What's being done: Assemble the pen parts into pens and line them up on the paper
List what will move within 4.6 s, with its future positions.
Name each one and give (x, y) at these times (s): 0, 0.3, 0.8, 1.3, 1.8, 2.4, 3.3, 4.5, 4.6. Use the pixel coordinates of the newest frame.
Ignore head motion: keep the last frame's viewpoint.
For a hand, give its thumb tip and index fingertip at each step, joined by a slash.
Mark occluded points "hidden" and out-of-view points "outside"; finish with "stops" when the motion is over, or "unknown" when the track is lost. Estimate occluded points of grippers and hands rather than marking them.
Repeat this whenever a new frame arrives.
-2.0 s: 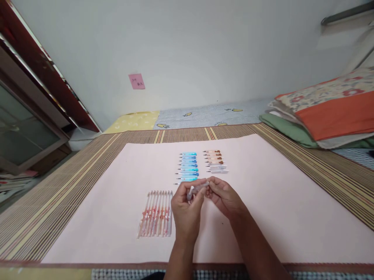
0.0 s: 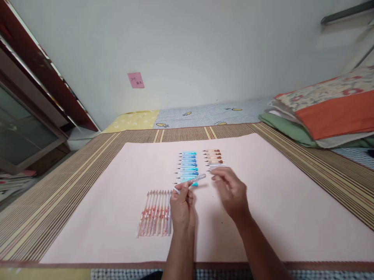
grey pen front section with white refill: (178, 191) (177, 190) (185, 189) (190, 180) (198, 185) (203, 199) (212, 196) (209, 194) (209, 193)
translucent pen barrel: (200, 177) (202, 176) (204, 192) (208, 178) (212, 177) (216, 184) (219, 180) (214, 176) (213, 176)
left hand: (189, 181)/(186, 187) (189, 181)/(186, 185) (196, 183)/(193, 180) (192, 180)/(199, 179) (197, 186)/(205, 191) (210, 199)/(213, 191) (216, 196)/(215, 194) (216, 192)/(201, 174) (216, 192)/(201, 174)
right hand: (218, 176)/(212, 172) (211, 179)/(207, 172) (199, 192)/(197, 189) (217, 175)/(213, 177) (221, 172)/(219, 178) (219, 176)/(214, 177) (216, 175)/(222, 183) (206, 185)/(211, 185) (207, 184)/(205, 183)

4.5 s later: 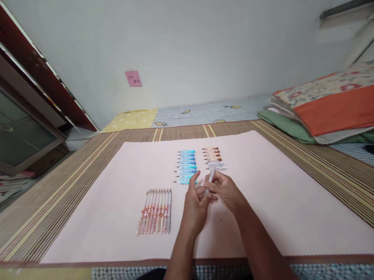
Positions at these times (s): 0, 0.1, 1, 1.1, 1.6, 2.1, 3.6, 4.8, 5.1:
grey pen front section with white refill: (207, 191) (207, 191) (209, 190) (208, 190) (207, 191) (205, 193) (209, 199) stops
left hand: (215, 190)/(200, 172) (215, 189)/(199, 172) (216, 190)/(201, 172) (216, 190)/(201, 172) (216, 190)/(201, 173) (212, 190)/(199, 172) (213, 190)/(215, 198) (210, 189)/(216, 197) (212, 189)/(212, 196)
right hand: (204, 183)/(209, 183) (205, 182)/(204, 180) (203, 185)/(207, 184) (203, 185)/(204, 182) (204, 183)/(204, 181) (202, 183)/(207, 187) (216, 170)/(215, 164) (213, 170)/(213, 168) (215, 169)/(216, 160)

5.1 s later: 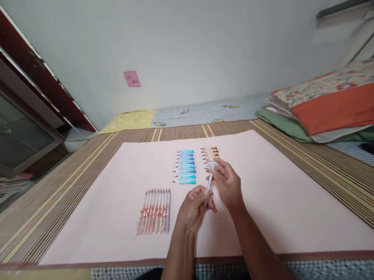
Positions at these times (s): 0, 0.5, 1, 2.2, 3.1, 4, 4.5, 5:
grey pen front section with white refill: (207, 198) (209, 191) (208, 190) (189, 186) (187, 185) (182, 183) (185, 182) (185, 183)
translucent pen barrel: (211, 176) (214, 173) (220, 177) (209, 179) (207, 178) (203, 177) (206, 175) (207, 176)
left hand: (210, 189)/(211, 195) (212, 190)/(208, 193) (212, 190)/(208, 193) (197, 182)/(195, 186) (194, 180)/(193, 185) (187, 179)/(186, 184) (192, 181)/(189, 178) (192, 180)/(190, 181)
right hand: (213, 169)/(214, 160) (219, 166)/(214, 163) (223, 165)/(217, 165) (215, 171)/(207, 169) (216, 167)/(204, 172) (211, 168)/(201, 171) (215, 169)/(201, 171) (202, 178)/(198, 176)

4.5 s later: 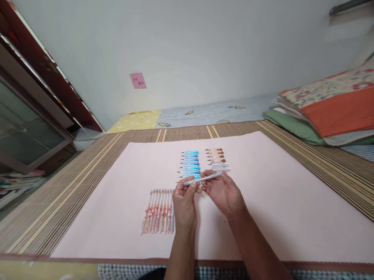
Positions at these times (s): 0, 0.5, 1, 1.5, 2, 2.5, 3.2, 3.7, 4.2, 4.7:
grey pen front section with white refill: (191, 183) (191, 184) (185, 193) (180, 199) (177, 201) stops
translucent pen barrel: (212, 177) (213, 178) (198, 213) (183, 223) (176, 224) stops
grey pen grip section: hidden hidden (175, 186) (153, 191) (153, 191) (159, 189) (163, 187) (163, 186) (165, 185) (169, 185)
white pen refill: (220, 170) (220, 170) (220, 170) (220, 170) (220, 170) (220, 170) (220, 170) (218, 169) (218, 174) (218, 182)
translucent pen barrel: (223, 170) (223, 170) (223, 170) (223, 170) (223, 170) (223, 170) (223, 170) (220, 172) (220, 176) (221, 184)
left hand: (197, 182)/(194, 178) (198, 181)/(195, 182) (171, 179)/(171, 181) (146, 185)/(144, 182) (146, 185)/(145, 182) (151, 184)/(149, 181) (157, 181)/(156, 178) (158, 182)/(156, 179) (160, 181)/(159, 178) (164, 180)/(163, 178)
right hand: (221, 170)/(207, 172) (207, 179)/(203, 177) (189, 206)/(192, 205) (179, 212)/(179, 194) (181, 214)/(176, 201) (181, 216)/(174, 206) (230, 172)/(223, 168) (228, 175)/(222, 172) (228, 171)/(222, 172) (225, 181)/(220, 180)

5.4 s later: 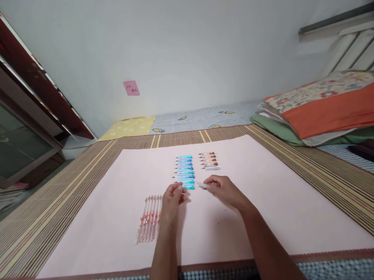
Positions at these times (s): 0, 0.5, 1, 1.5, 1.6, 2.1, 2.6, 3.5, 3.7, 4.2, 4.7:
grey pen grip section: (184, 192) (184, 191) (186, 191) (187, 191) (187, 191) (188, 191) (191, 193) (186, 190) (186, 190) (186, 189) (204, 198)
white pen refill: (206, 186) (212, 189) (213, 188) (213, 186) (213, 186) (213, 187) (214, 180) (205, 180) (205, 180) (201, 180) (209, 186)
translucent pen barrel: (208, 187) (215, 191) stops
left hand: (183, 185)/(182, 184) (180, 184)/(179, 192) (184, 184)/(181, 191) (186, 186)/(183, 190) (185, 186)/(182, 191) (187, 186)/(183, 191) (191, 186)/(187, 191) (185, 185)/(183, 188) (185, 185)/(183, 188) (188, 186)/(187, 187) (210, 198)/(208, 197)
right hand: (206, 187)/(204, 187) (213, 179)/(210, 177) (229, 188)/(226, 191) (227, 186)/(226, 189) (227, 186)/(225, 188) (226, 188)/(224, 189) (222, 184)/(223, 184) (217, 176)/(216, 176) (216, 177)/(215, 177) (212, 176)/(208, 177) (213, 173)/(207, 176)

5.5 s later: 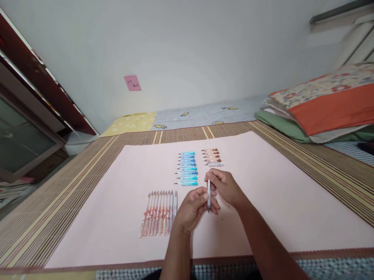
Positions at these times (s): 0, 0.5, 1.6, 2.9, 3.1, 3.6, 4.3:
grey pen grip section: (209, 203) (208, 204) (197, 198) (200, 197) (201, 198) (202, 203) (201, 203)
white pen refill: (209, 189) (209, 190) (196, 184) (203, 185) (205, 188) (205, 191) (201, 192)
translucent pen barrel: hidden hidden (217, 187) (213, 173) (214, 173) (208, 181) (202, 179)
left hand: (210, 193)/(217, 196) (209, 191)/(212, 189) (199, 184)/(201, 185) (205, 185)/(210, 188) (207, 187)/(212, 190) (205, 186)/(212, 190) (203, 185)/(209, 195)
right hand: (207, 172)/(208, 182) (207, 172)/(207, 181) (224, 190)/(224, 189) (215, 168)/(213, 166) (217, 168)/(213, 165) (208, 178)/(206, 178) (202, 187)/(198, 186)

